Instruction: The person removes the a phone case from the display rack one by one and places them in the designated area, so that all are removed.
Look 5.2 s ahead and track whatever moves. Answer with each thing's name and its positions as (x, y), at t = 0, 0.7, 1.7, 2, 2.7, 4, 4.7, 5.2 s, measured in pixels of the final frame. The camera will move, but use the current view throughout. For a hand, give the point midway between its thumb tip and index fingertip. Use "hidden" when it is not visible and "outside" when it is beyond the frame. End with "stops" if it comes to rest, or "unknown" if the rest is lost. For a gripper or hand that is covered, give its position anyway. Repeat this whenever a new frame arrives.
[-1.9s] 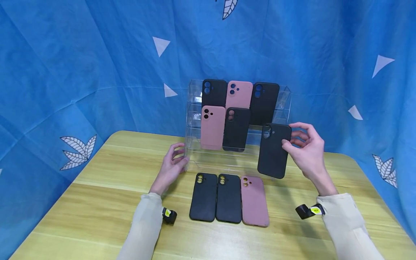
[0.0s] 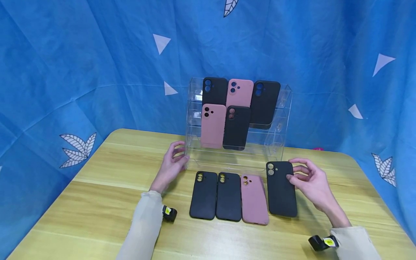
black phone case: (281, 188) (284, 197) (282, 203) (279, 203) stops
right hand: (287, 169) (289, 176) (285, 182) (283, 184) (286, 179) (281, 150) (271, 136) (264, 127)

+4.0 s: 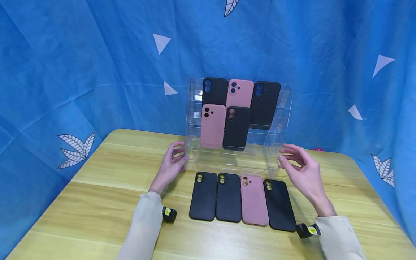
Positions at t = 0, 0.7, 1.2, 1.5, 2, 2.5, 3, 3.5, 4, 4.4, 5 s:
black phone case: (237, 128) (237, 128) (237, 128) (237, 128) (237, 128) (237, 128) (237, 128) (237, 128) (239, 126) (244, 123) (249, 132)
right hand: (281, 151) (272, 136) (264, 127) (260, 123) (255, 121) (251, 119) (250, 120) (250, 121) (252, 120) (257, 116) (263, 123)

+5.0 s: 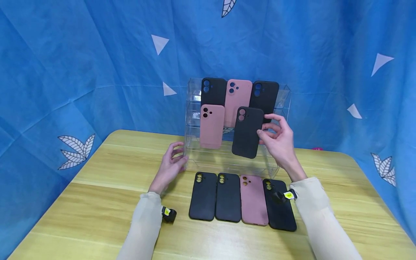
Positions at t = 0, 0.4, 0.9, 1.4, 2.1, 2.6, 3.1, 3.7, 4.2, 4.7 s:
black phone case: (248, 132) (256, 141) (270, 151) (280, 164) (292, 180) (302, 195) (306, 199) (302, 205) stops
right hand: (262, 123) (271, 131) (284, 140) (296, 151) (307, 166) (313, 177) (314, 183) (311, 190) stops

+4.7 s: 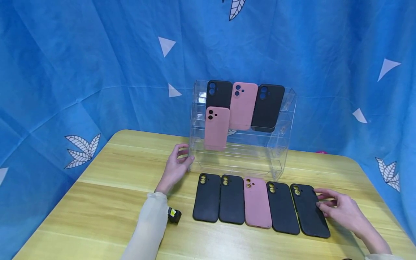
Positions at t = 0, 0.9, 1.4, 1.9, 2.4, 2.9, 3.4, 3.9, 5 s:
right hand: (315, 195) (311, 180) (300, 167) (288, 157) (274, 148) (262, 140) (248, 134) (236, 129) (230, 128)

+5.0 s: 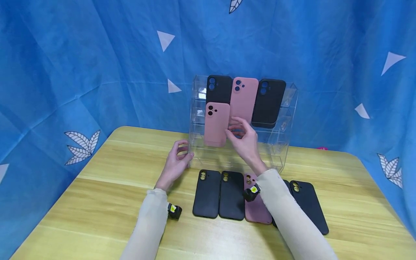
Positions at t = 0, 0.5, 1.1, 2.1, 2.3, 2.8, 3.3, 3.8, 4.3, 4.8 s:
pink phone case: (216, 124) (216, 124) (219, 121) (230, 124) (233, 127) (244, 140) (255, 146) (275, 153) (299, 163) (319, 175)
right hand: (230, 124) (228, 124) (231, 123) (243, 126) (246, 129) (256, 135) (272, 140) (288, 149) (311, 161) (331, 170)

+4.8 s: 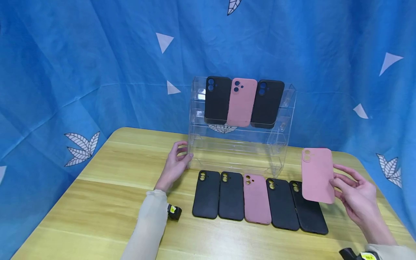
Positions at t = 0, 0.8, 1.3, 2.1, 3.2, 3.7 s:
pink phone case: (318, 175) (336, 199) (336, 207) (335, 210) (329, 199) (329, 199)
left hand: (193, 148) (192, 148) (192, 148) (192, 147) (206, 99) (210, 92)
right hand: (330, 170) (342, 193) (345, 200) (337, 192) (295, 146) (284, 136)

